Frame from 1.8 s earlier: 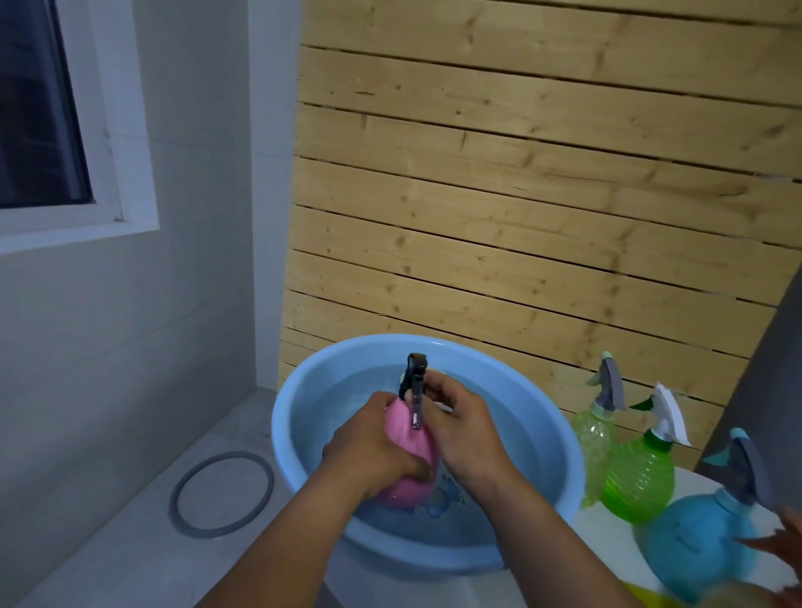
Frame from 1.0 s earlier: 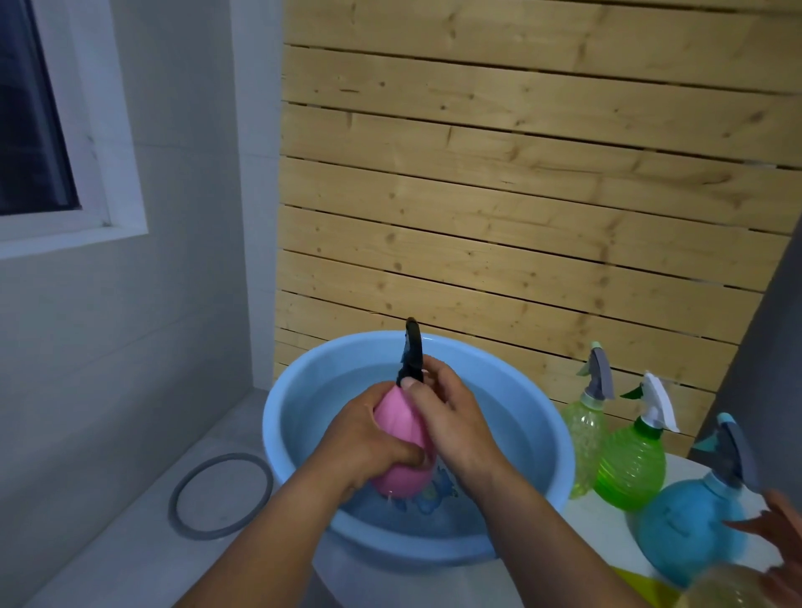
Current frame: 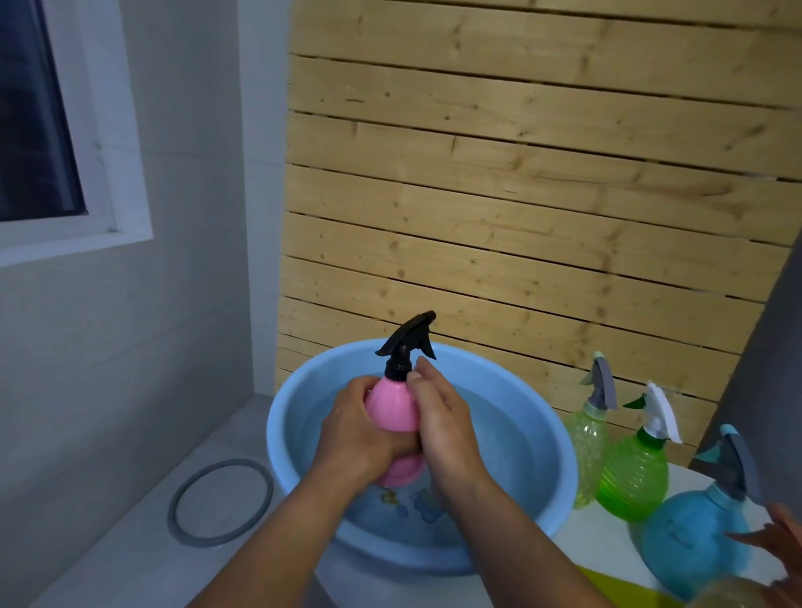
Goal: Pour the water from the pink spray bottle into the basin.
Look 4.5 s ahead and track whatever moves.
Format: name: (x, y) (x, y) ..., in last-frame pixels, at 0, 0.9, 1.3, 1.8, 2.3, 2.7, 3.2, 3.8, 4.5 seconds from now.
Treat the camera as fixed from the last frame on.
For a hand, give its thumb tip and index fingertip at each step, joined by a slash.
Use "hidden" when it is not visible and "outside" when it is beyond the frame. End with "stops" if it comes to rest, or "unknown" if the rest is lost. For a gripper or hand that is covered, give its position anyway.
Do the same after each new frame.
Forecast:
pink spray bottle: (395, 420) (381, 420) (394, 424) (403, 431) (532, 467) (746, 523) hidden hidden outside
left hand: (433, 437)/(391, 378) (427, 433)/(380, 374) (438, 443)/(412, 380) (442, 451)/(422, 379) (483, 456)/(487, 407) (583, 485)/(520, 373) (632, 513)/(611, 395) (517, 475)/(499, 448) (523, 488)/(498, 458)
right hand: (410, 373)/(412, 353) (450, 391)/(416, 360) (420, 370)/(409, 359) (409, 374)/(415, 378) (468, 362)/(472, 373) (525, 355)/(553, 374) (622, 386)/(641, 386) (675, 525)/(705, 532) (656, 524)/(662, 526)

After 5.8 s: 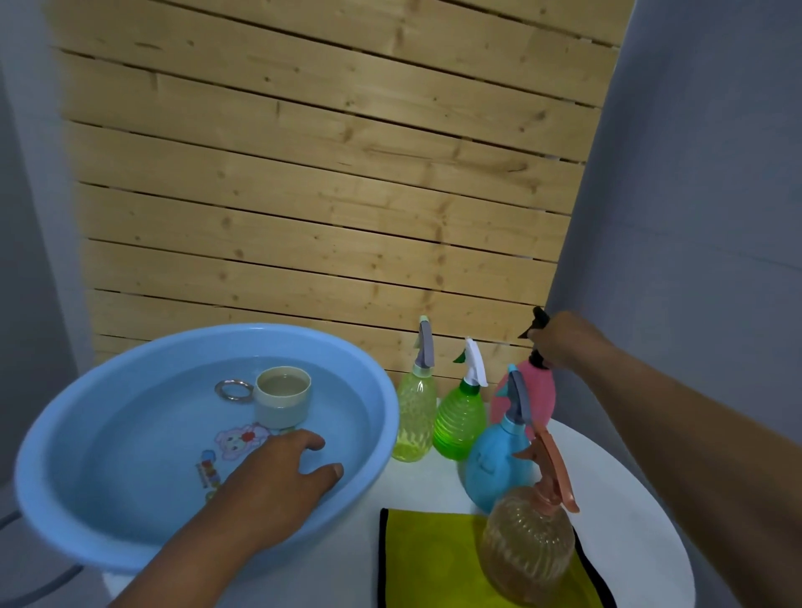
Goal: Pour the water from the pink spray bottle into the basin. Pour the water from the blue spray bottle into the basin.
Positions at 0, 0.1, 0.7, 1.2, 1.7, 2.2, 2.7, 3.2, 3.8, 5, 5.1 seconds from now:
pink spray bottle: (530, 392) (524, 395) (521, 413) (519, 418) (510, 431) stops
blue spray bottle: (497, 466) (497, 466) (497, 466) (497, 466) (497, 466) (497, 466) (497, 466) (497, 466) (513, 479) (258, 361) (233, 365)
gray and blue spray head: (516, 395) (516, 395) (516, 395) (516, 395) (516, 395) (516, 395) (516, 395) (516, 395) (525, 393) (357, 302) (342, 323)
amber ribbed spray bottle: (528, 537) (528, 537) (528, 537) (528, 537) (528, 537) (522, 536) (443, 467) (448, 467) (441, 468) stops
left hand: (341, 458)/(327, 432) (341, 460)/(326, 430) (365, 440)/(344, 401) (359, 441)/(337, 415) (353, 447)/(334, 426) (350, 448)/(331, 428) (348, 446)/(331, 428) (349, 445)/(333, 428) (350, 446)/(333, 426) (206, 345)/(217, 337) (184, 352)/(187, 337)
right hand: (542, 335)/(543, 345) (533, 344)/(536, 354) (528, 365)/(532, 375) (517, 369)/(528, 383) (514, 397)/(540, 404) (540, 467)/(538, 468) (469, 407)/(466, 410) (449, 398)/(461, 397) (524, 425)/(536, 423) (334, 322)/(325, 339) (312, 337)/(304, 356)

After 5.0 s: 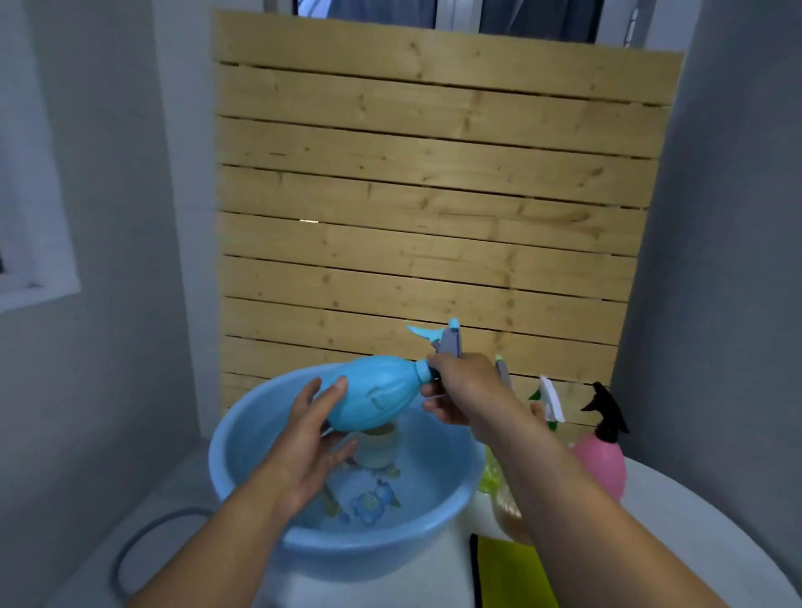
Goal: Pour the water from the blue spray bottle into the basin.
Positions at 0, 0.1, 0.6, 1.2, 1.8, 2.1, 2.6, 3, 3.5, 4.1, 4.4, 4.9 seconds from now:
blue spray bottle: (372, 392) (350, 395) (331, 416) (346, 415) (344, 404) (307, 395) (282, 391) (299, 395) (310, 398) (306, 389) (316, 401) (311, 425)
gray and blue spray head: (446, 345) (429, 362) (408, 393) (423, 395) (422, 394) (433, 394) (415, 398) (348, 460) (316, 519) stops
left hand: (343, 379)/(340, 373) (323, 384)/(318, 373) (309, 387)/(319, 396) (347, 420)/(335, 388) (338, 421)/(325, 380) (297, 381)/(301, 384) (256, 371)/(260, 379) (279, 372)/(290, 380) (287, 373)/(300, 397) (328, 395)/(302, 402) (337, 421)/(300, 401) (337, 458)/(291, 416)
right hand: (431, 362)/(424, 375) (413, 374)/(407, 389) (377, 395)/(383, 398) (395, 398)/(399, 401) (398, 401)/(414, 390) (415, 396)/(437, 384) (396, 405)/(429, 388) (334, 455)/(362, 470) (389, 424)/(370, 391) (382, 445)/(390, 445) (382, 455)/(382, 461) (384, 444)/(378, 455)

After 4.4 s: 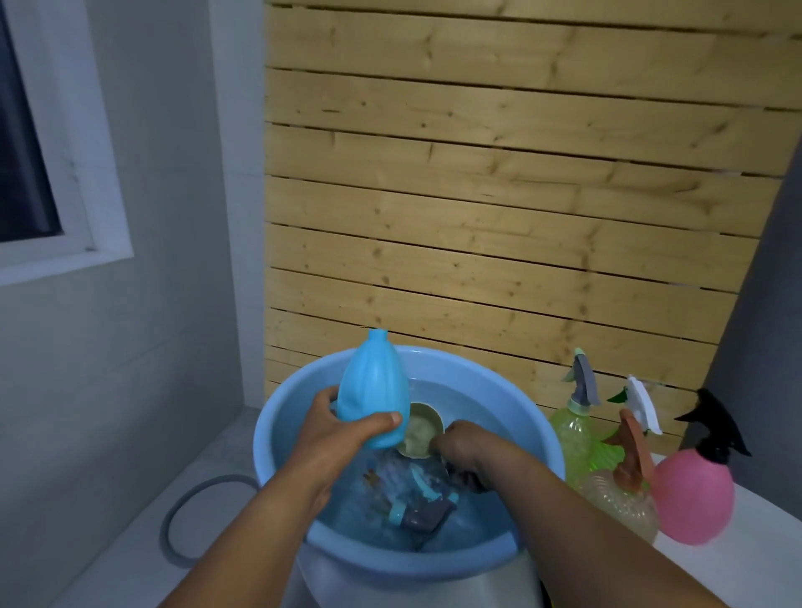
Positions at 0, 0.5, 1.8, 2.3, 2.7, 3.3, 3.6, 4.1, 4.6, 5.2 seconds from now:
blue spray bottle: (375, 390) (367, 415) (373, 431) (382, 448) (391, 465) stops
pale green cup with metal handle: (420, 431) (427, 437) (420, 441) (429, 406) (426, 400) (420, 396) (420, 396) (418, 394) stops
left hand: (398, 414)/(354, 386) (395, 455)/(345, 402) (395, 478)/(345, 406) (389, 501)/(356, 425) (380, 517)/(364, 439) (378, 516)/(369, 444) (386, 517)/(372, 445) (385, 517)/(371, 444) (385, 521)/(372, 448) (383, 517)/(372, 442)
right hand: (441, 452)/(440, 458) (443, 440)/(436, 451) (437, 431)/(452, 449) (451, 390)/(453, 389) (448, 381)/(455, 380) (443, 376)/(454, 368) (442, 378)/(452, 372) (439, 380)/(452, 368) (436, 381)/(449, 370) (427, 386)/(441, 376)

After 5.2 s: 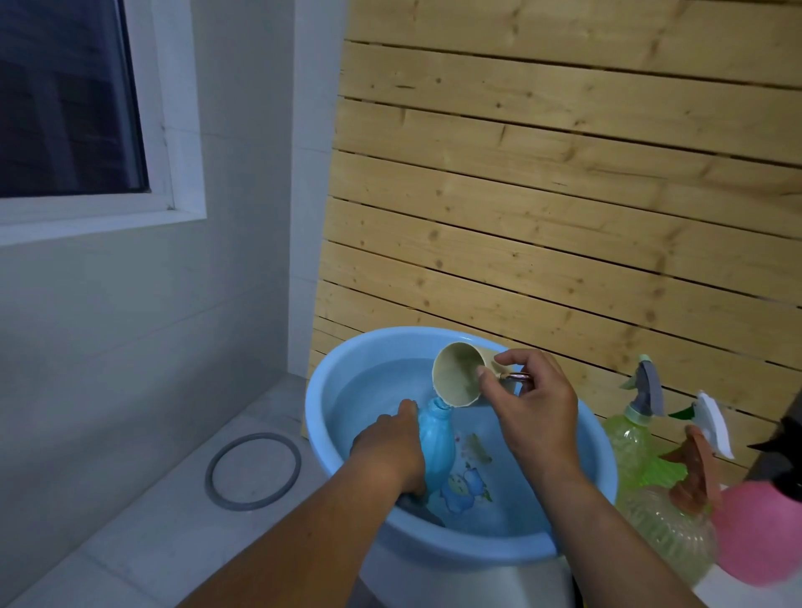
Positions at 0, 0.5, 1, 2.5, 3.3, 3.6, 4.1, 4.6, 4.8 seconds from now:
blue spray bottle: (435, 444) (435, 443) (434, 442) (430, 412) (431, 405) stops
pale green cup with metal handle: (466, 375) (466, 372) (465, 371) (479, 364) (476, 412) (474, 423) (473, 393) (491, 350) (481, 345)
left hand: (420, 492)/(414, 418) (419, 493)/(414, 424) (421, 492)/(415, 422) (454, 452)/(416, 376) (455, 425)/(414, 358) (454, 422)/(413, 358) (457, 410)/(415, 353) (463, 415)/(424, 366) (455, 411)/(417, 363)
right hand: (479, 370)/(496, 361) (479, 370)/(493, 366) (475, 372)/(489, 365) (486, 368)/(500, 352) (493, 414)/(502, 407) (489, 422)/(494, 421) (504, 389)/(510, 422) (524, 350)/(540, 383) (517, 341)/(543, 367)

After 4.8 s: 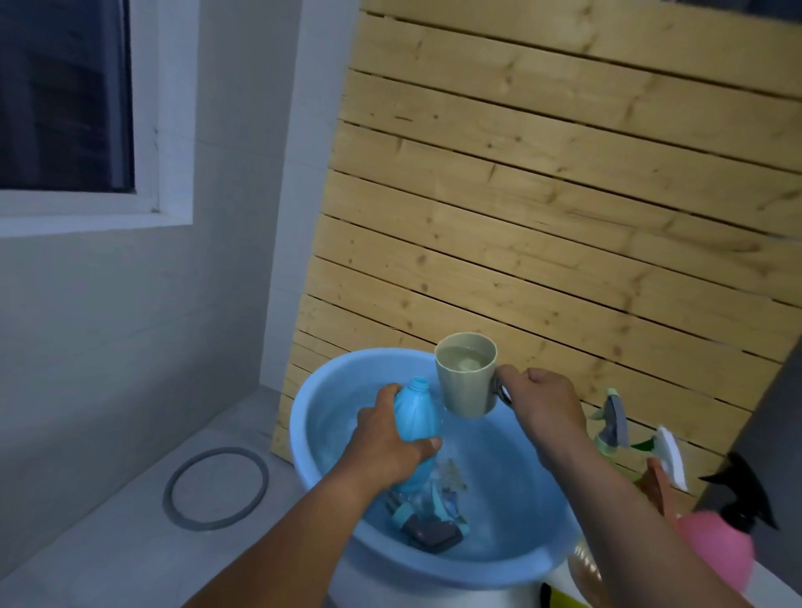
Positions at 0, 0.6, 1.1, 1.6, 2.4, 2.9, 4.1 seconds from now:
left hand: (439, 437)/(404, 387) (432, 436)/(399, 387) (429, 440)/(397, 387) (431, 443)/(398, 387) (431, 448)/(400, 390) (431, 456)/(405, 393) (433, 458)/(404, 394)
right hand: (500, 372)/(524, 398) (493, 367)/(510, 397) (494, 368)/(510, 399) (498, 366)/(512, 396) (498, 364)/(513, 395) (495, 362)/(513, 397) (489, 369)/(507, 394)

